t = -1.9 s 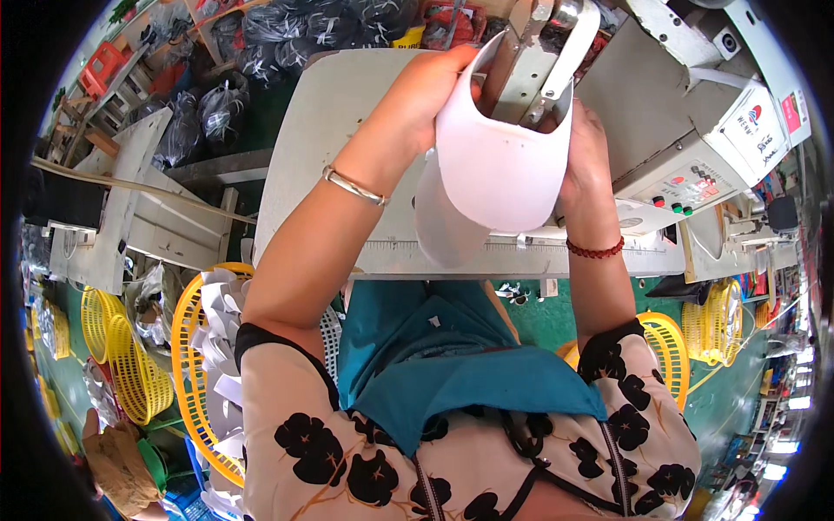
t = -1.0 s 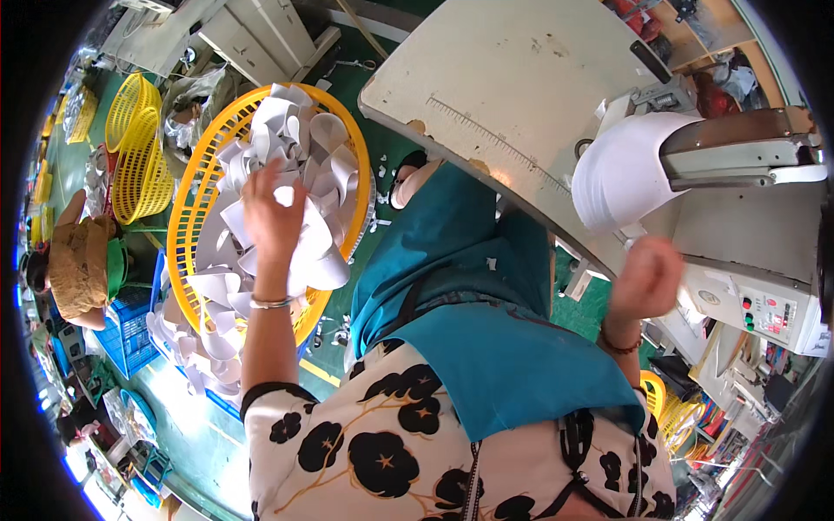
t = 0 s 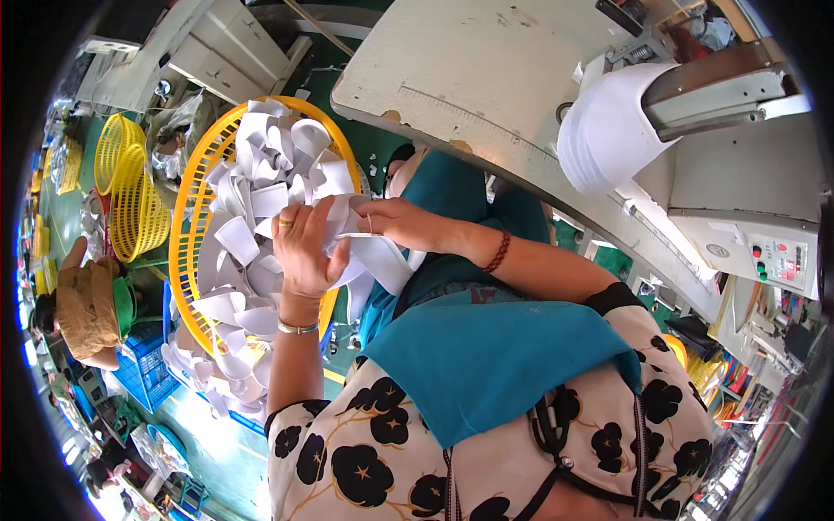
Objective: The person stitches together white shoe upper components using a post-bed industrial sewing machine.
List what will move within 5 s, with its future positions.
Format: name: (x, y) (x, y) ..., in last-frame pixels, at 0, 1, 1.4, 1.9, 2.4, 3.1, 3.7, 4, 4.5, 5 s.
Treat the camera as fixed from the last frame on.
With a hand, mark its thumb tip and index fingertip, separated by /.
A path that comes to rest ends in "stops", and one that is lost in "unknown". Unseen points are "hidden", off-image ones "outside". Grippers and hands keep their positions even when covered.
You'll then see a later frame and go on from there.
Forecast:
white shoe upper: (365, 245) (521, 200) (790, 171) (772, 85) (756, 73) (740, 76) (712, 82) (689, 86) (711, 102) (644, 123)
left hand: (350, 234)/(330, 202) (505, 186)/(500, 173) (765, 86)/(751, 83) unknown
right hand: (358, 221)/(354, 233) (545, 190)/(531, 165) (801, 184)/(792, 167) unknown

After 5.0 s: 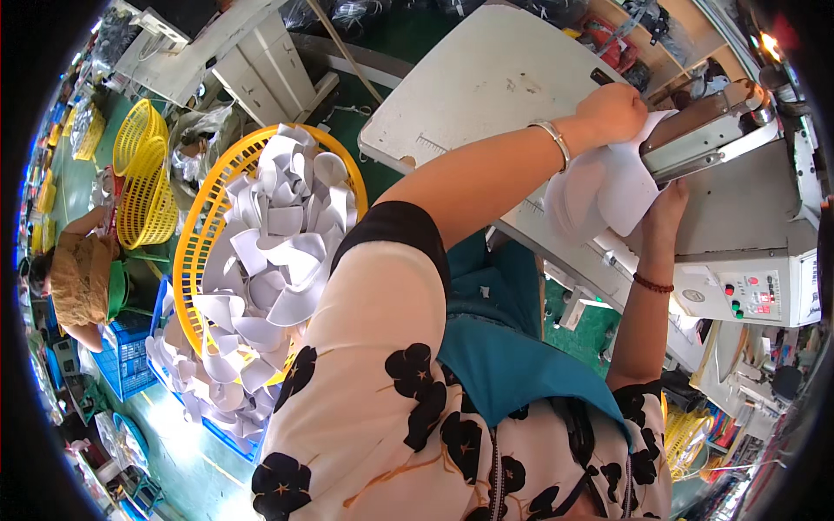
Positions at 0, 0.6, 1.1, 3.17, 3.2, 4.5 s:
white shoe upper: (628, 182) (597, 188) (587, 195) stops
white shoe upper: hidden hidden hidden (328, 305) (332, 309) (499, 328)
white shoe upper: hidden hidden hidden (281, 224) (282, 220) (439, 90)
left hand: (636, 105)/(630, 112) (604, 131)/(595, 128) (297, 237)/(282, 246) (302, 231)/(294, 241) (305, 228)/(297, 238) (380, 23)/(394, 46)
right hand: (670, 166)/(663, 153) (662, 176)/(654, 169) (590, 255)/(592, 245) (360, 319)/(348, 317) (366, 310)/(356, 308) (525, 343)/(533, 336)

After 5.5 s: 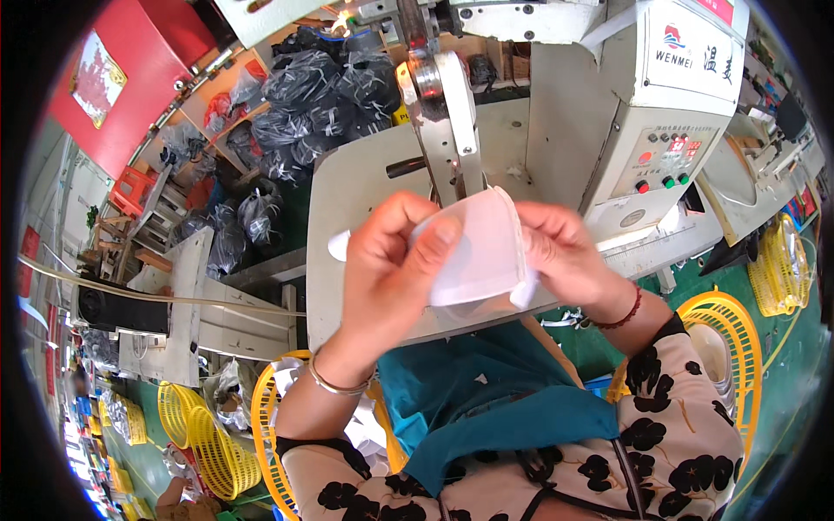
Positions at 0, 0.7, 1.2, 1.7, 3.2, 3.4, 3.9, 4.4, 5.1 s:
white shoe upper: (476, 250) (437, 91) (428, 109) (428, 114) (456, 257) (447, 273) (453, 279) stops
white shoe upper: (339, 245) (339, 245) (339, 245) (339, 245) (339, 245) (339, 245) (346, 253) (384, 286) (417, 224)
left hand: (450, 224)/(440, 242) (381, 74)/(398, 81) (373, 66)/(402, 69) (376, 64)/(406, 73) (425, 160)/(436, 174) (429, 168)/(431, 180) (399, 227)/(391, 217) (407, 276)/(406, 261) (406, 124)/(424, 131)
right hand: (517, 228)/(487, 218) (486, 54)/(469, 58) (479, 47)/(467, 55) (482, 53)/(467, 58) (485, 147)/(476, 163) (494, 170)/(485, 180) (513, 228)/(510, 222) (430, 296)/(417, 269) (514, 141)/(498, 144)

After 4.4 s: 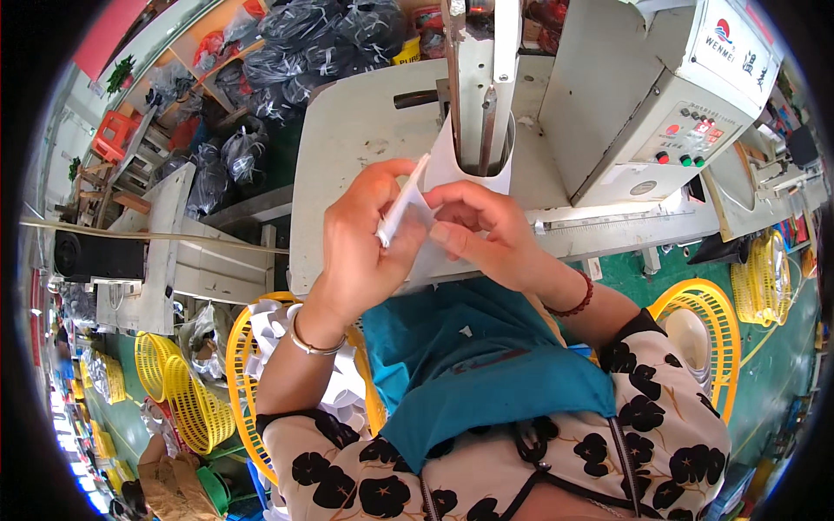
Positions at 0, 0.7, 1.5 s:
white shoe upper: (409, 208) hidden outside
left hand: (415, 211)/(416, 194) (448, 39)/(464, 51) outside
right hand: (439, 236)/(425, 205) (558, 81)/(538, 81) outside

